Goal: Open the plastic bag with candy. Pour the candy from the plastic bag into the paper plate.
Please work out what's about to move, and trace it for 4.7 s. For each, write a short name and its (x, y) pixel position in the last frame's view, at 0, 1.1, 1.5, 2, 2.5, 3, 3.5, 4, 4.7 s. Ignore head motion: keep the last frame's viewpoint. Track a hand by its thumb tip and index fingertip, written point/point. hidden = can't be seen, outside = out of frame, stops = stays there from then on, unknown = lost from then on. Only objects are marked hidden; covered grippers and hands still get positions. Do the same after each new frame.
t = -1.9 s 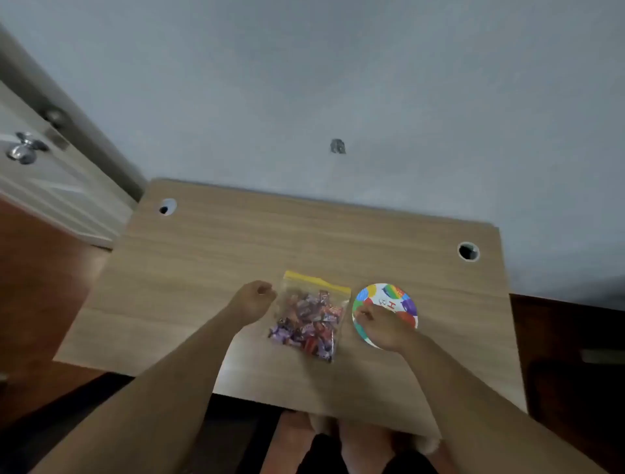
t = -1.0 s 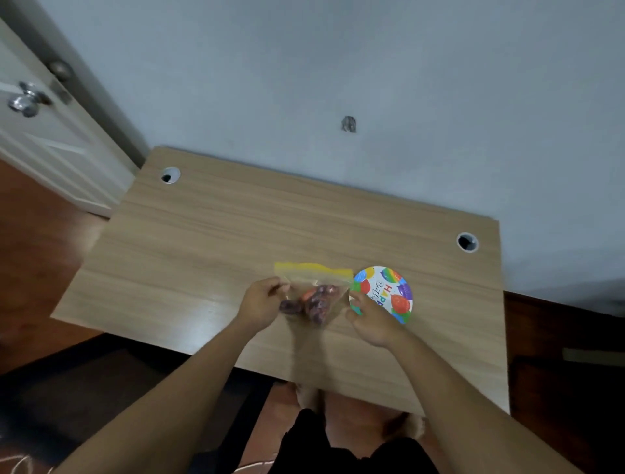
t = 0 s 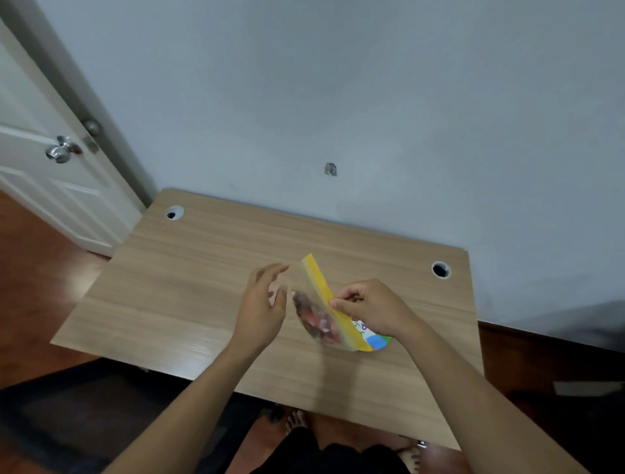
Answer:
clear zip bag with yellow seal: (326, 310) (341, 316) (338, 316) (340, 313) (346, 304) (366, 321) (372, 316) (376, 336) (365, 353)
pile of wrapped candies: (317, 323) (346, 334) (338, 335) (339, 335) (347, 303) (362, 323) (373, 342) (375, 362) (365, 368)
left hand: (281, 286)/(288, 269) (330, 304)/(332, 309) (325, 306)/(325, 307) (311, 301)/(311, 308) (318, 312)/(308, 310) (347, 337)/(352, 296) (349, 304)/(360, 314) (371, 317)/(368, 339) (360, 341)/(358, 348)
right hand: (333, 303)/(335, 308) (345, 304)/(351, 312) (343, 300)/(350, 308) (365, 287)/(369, 294) (373, 277)/(382, 284) (377, 289)/(385, 294) (434, 303)/(397, 306) (387, 337)/(383, 338) (376, 350)/(377, 367)

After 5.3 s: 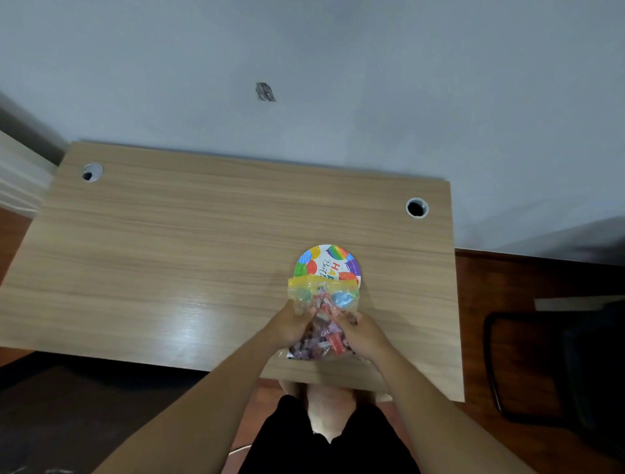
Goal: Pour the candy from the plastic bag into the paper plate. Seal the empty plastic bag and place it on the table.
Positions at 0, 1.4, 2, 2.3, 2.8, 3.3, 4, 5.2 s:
clear zip bag with yellow seal: (322, 318) (324, 320) (324, 318) (323, 316) (322, 314) (323, 314) (321, 262) (286, 265)
pile of wrapped candies: (320, 332) (326, 284) (328, 275) (328, 272) (327, 282) stops
left hand: (316, 306)/(320, 314) (318, 316)/(300, 324) (316, 314)/(311, 318) (316, 314)/(306, 320) (316, 308)/(304, 316) (315, 309)/(302, 315) (285, 239)/(293, 242) (261, 217)/(262, 220)
right hand: (336, 312)/(334, 321) (338, 319)/(346, 334) (340, 319)/(345, 333) (337, 318)/(333, 326) (338, 312)/(341, 331) (339, 311)/(342, 327) (346, 262)/(346, 275) (288, 233)/(297, 232)

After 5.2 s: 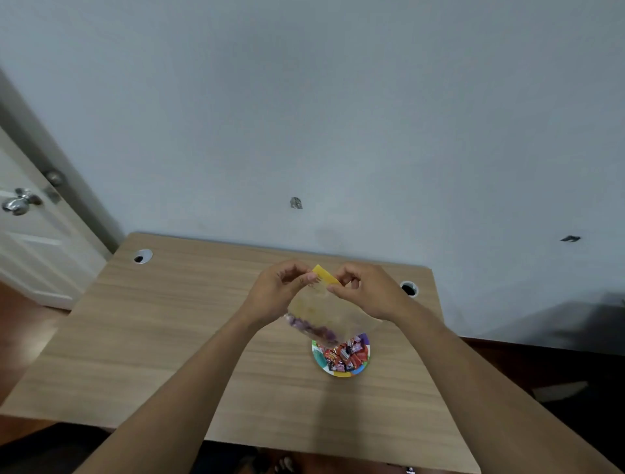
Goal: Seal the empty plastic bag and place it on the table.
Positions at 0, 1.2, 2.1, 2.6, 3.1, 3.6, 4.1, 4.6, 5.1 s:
clear zip bag with yellow seal: (329, 311) (331, 304) (335, 306) (334, 304) (334, 312) (319, 296) (298, 296) (282, 319) (260, 355)
left hand: (313, 277)/(312, 280) (315, 277)/(315, 276) (315, 277)/(316, 277) (315, 274)/(315, 275) (315, 279)/(313, 283) (297, 267)/(296, 272) (258, 263)/(259, 266) (239, 293)/(241, 298) (213, 330)/(217, 336)
right hand: (331, 288)/(336, 288) (315, 285)/(324, 283) (317, 286)/(324, 282) (319, 281)/(326, 278) (318, 282)/(322, 285) (308, 276)/(320, 282) (319, 292)/(331, 298) (305, 316)/(326, 317) (289, 341)/(294, 341)

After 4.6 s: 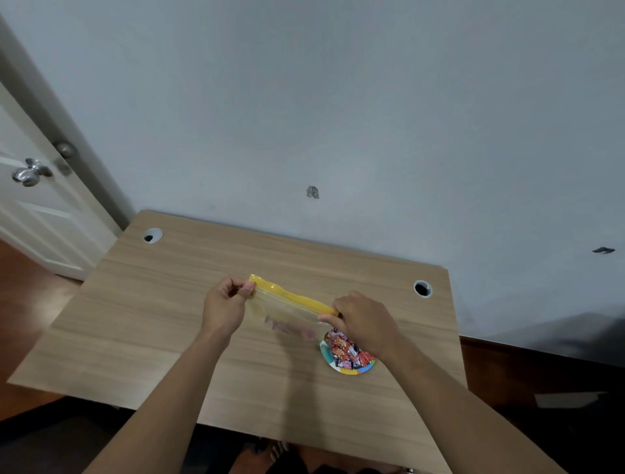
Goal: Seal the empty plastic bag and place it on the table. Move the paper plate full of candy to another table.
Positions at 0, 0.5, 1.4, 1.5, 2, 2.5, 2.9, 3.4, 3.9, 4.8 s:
clear zip bag with yellow seal: (291, 312) (267, 346) (272, 322) (272, 322) (272, 322) (272, 322) (272, 322) (272, 322) (272, 322) hidden
colorful birthday paper plate: (349, 349) (349, 349) (349, 349) (349, 349) (350, 345) (354, 346) (372, 338) (433, 376) outside outside
pile of wrapped candies: (349, 350) (349, 350) (349, 350) (349, 350) (351, 344) (355, 345) (373, 337) (436, 375) outside outside
left hand: (250, 285)/(253, 291) (222, 321)/(225, 327) (296, 322)/(303, 322) (304, 324)/(310, 325) (327, 337)/(327, 337) (327, 340)/(329, 339) (339, 328)/(342, 329) (400, 354)/(404, 355) outside outside
right hand: (319, 316)/(339, 318) (298, 337)/(304, 338) (390, 332)/(388, 343) (391, 336)/(389, 345) (381, 351)/(379, 355) (388, 351)/(386, 355) (406, 350)/(404, 354) (481, 400)/(477, 407) outside outside

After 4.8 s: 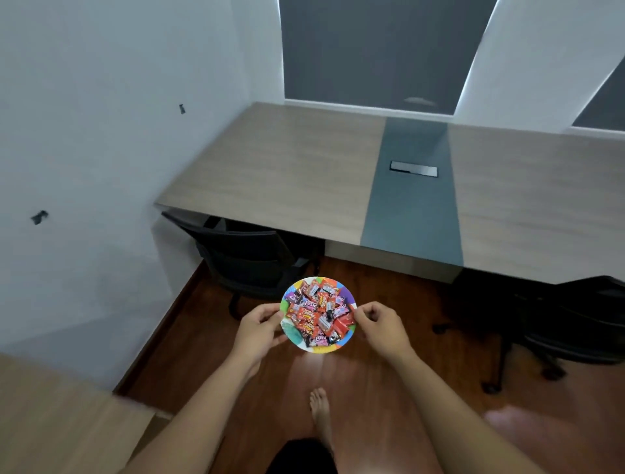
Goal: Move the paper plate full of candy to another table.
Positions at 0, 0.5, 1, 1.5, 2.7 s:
colorful birthday paper plate: (317, 315) (374, 250) (407, 215) (432, 183) (419, 162)
pile of wrapped candies: (318, 314) (374, 249) (408, 214) (433, 183) (419, 162)
left hand: (281, 312)/(285, 308) (344, 242)/(348, 241) (381, 205)/(384, 205) (408, 179)/(410, 179) (401, 159)/(401, 160)
right hand: (354, 309)/(355, 319) (406, 250)/(406, 259) (435, 218)/(435, 226) (457, 183)/(457, 190) (437, 161)/(437, 165)

